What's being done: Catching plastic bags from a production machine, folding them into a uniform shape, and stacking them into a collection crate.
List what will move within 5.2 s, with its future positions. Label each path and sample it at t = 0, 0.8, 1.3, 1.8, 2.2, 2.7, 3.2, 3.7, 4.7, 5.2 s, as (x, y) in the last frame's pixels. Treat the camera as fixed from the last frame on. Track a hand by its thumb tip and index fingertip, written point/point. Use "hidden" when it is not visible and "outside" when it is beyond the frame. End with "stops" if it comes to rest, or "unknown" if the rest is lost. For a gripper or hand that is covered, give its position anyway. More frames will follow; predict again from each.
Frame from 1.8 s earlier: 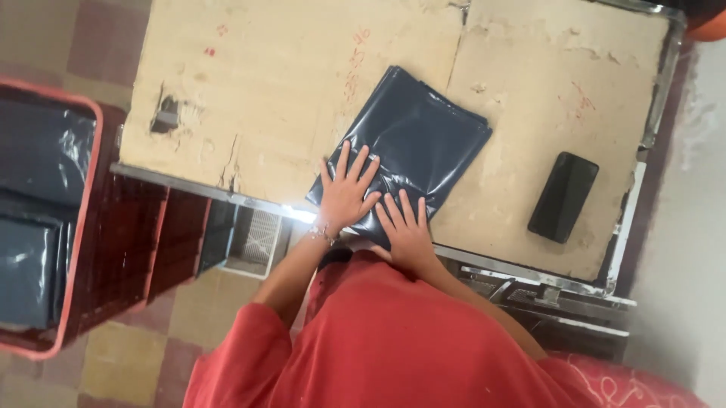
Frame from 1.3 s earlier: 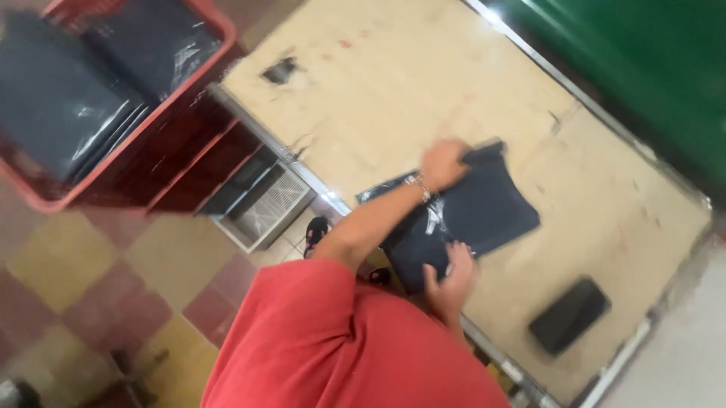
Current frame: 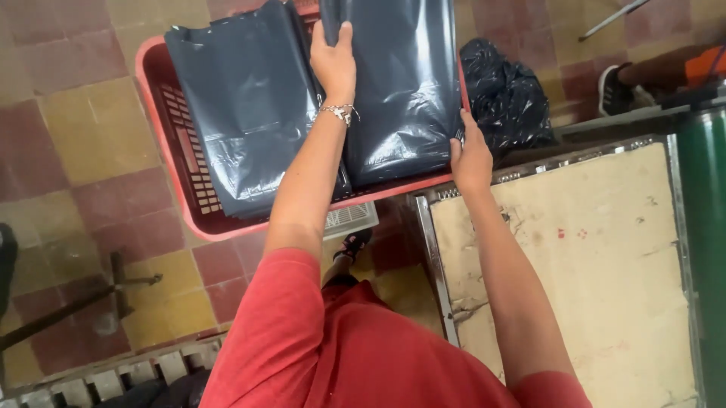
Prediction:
black plastic bag bundle: (397, 85) (387, 87) (384, 88) (394, 102) (391, 109) stops
left hand: (344, 24)/(339, 19) (432, 70)/(377, 32) (425, 72)/(379, 34) (425, 75)/(382, 44) (455, 171)/(451, 141) (551, 372)/(562, 350) (538, 381)/(548, 353) (551, 337)/(537, 326) (549, 331)/(533, 324) (547, 327)/(531, 321)
right hand: (456, 139)/(464, 111) (375, 159)/(397, 115) (385, 164)/(392, 119) (483, 220)/(485, 203) (554, 366)/(557, 355) outside outside outside outside outside

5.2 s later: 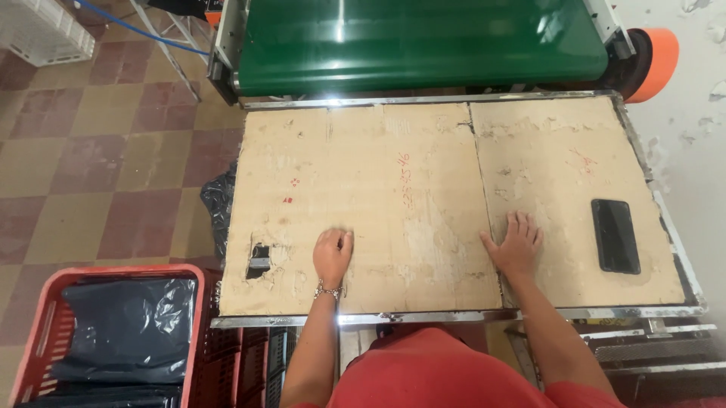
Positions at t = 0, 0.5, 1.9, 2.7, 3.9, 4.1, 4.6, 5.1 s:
black plastic bag bundle: hidden hidden (365, 53) (388, 171) (382, 230) (378, 222) (388, 229) (416, 217)
left hand: (350, 232)/(345, 243) (350, 233)/(345, 243) (365, 99)/(375, 102) (360, 282)/(382, 285) (248, 331)/(246, 330) (242, 330)/(239, 324) (248, 350)/(254, 355) (226, 264)/(215, 274)
right hand: (482, 233)/(511, 214) (480, 239)/(509, 214) (487, 244)/(504, 223) (521, 239)/(533, 219) (520, 311)/(531, 314) (524, 317)/(539, 320) (570, 347)/(575, 338) outside/(707, 171)

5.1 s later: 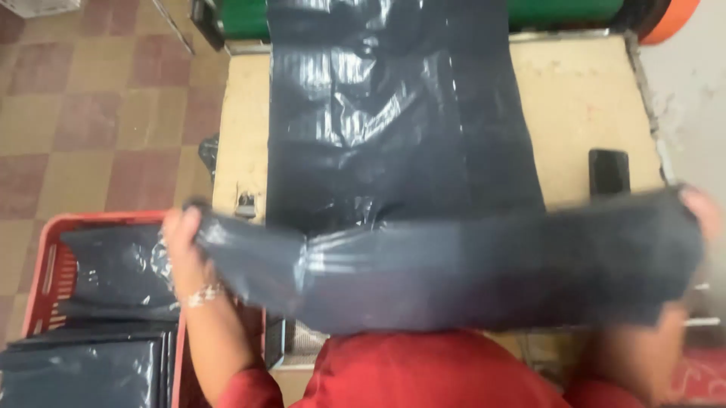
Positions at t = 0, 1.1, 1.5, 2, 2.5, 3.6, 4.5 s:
black plastic bag bundle: (403, 170) (391, 129) (389, 147) (389, 155) (388, 145) (392, 135) (396, 136)
left hand: (197, 209)/(188, 218) (252, 224)/(253, 226) (248, 240)/(246, 240) (257, 241)/(250, 239) (251, 239)/(250, 245) (372, 195)/(366, 164) (388, 100)/(383, 86)
right hand: outside/(705, 112) (531, 211)/(538, 217) (546, 235)/(550, 239) (516, 244)/(524, 246) (544, 229)/(551, 231) (399, 211)/(397, 178) (479, 43)/(496, 35)

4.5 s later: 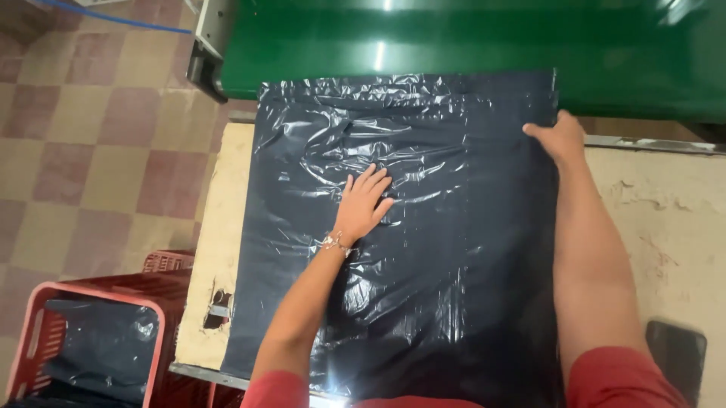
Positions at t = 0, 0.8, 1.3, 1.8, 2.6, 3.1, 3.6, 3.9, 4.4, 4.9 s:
black plastic bag bundle: (403, 232) (393, 284) (397, 288) (410, 277) (417, 267) (422, 268) (415, 308) stops
left hand: (394, 201)/(392, 180) (231, 187)/(258, 186) (377, 191)/(380, 181) (261, 169)/(256, 163) (318, 247)/(327, 218) (295, 171)/(292, 168) (240, 275)/(248, 268) (258, 319)/(260, 322) (353, 350)/(359, 320) (366, 295)/(368, 259)
right hand: (526, 126)/(552, 116) (550, 245)/(537, 244) (488, 196)/(492, 186) (541, 185)/(554, 178) (531, 258)/(511, 234) (542, 181)/(556, 174) (597, 349)/(599, 362) (570, 401)/outside (397, 353)/(402, 333) (423, 295)/(442, 265)

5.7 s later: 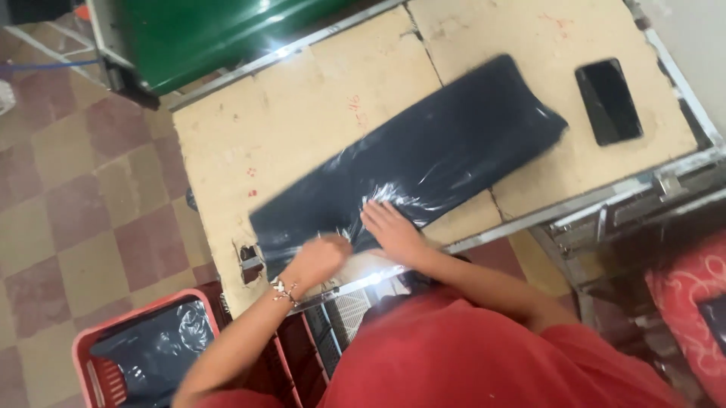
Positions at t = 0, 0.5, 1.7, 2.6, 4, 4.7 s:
black plastic bag bundle: (406, 172) (470, 144) (417, 183) (128, 376) (150, 366) (150, 366)
left hand: (347, 256)/(342, 261) (383, 173)/(388, 180) (368, 259)/(349, 252) outside (115, 341)/(90, 348) (334, 191)/(325, 188)
right hand: (369, 254)/(359, 215) (494, 185)/(465, 197) (446, 207)/(435, 192) (160, 318)/(135, 319) (378, 201)/(375, 187) (481, 150)/(489, 129)

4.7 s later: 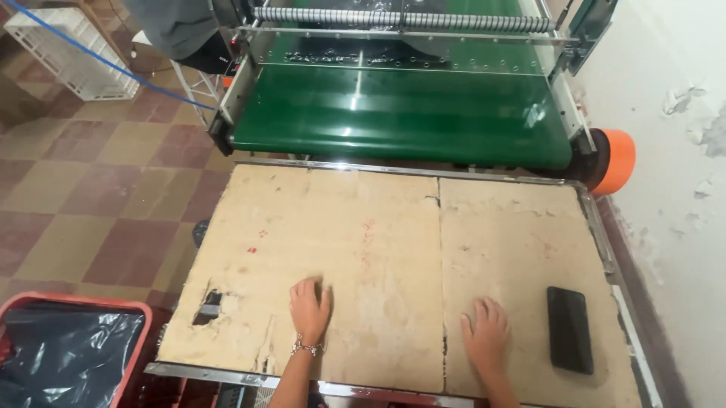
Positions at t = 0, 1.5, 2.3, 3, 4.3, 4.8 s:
black plastic bag bundle: (363, 34) (363, 34) (332, 173) (341, 294) (349, 322) (367, 215)
left hand: (327, 287)/(321, 281) (336, 188)/(343, 197) (316, 206)/(324, 214) outside (104, 333)/(120, 339) (235, 220)/(222, 212)
right hand: (463, 317)/(476, 302) (460, 318)/(474, 299) (468, 262)/(447, 252) (479, 368)/(492, 367) (628, 361)/(619, 346) (513, 213)/(521, 206)

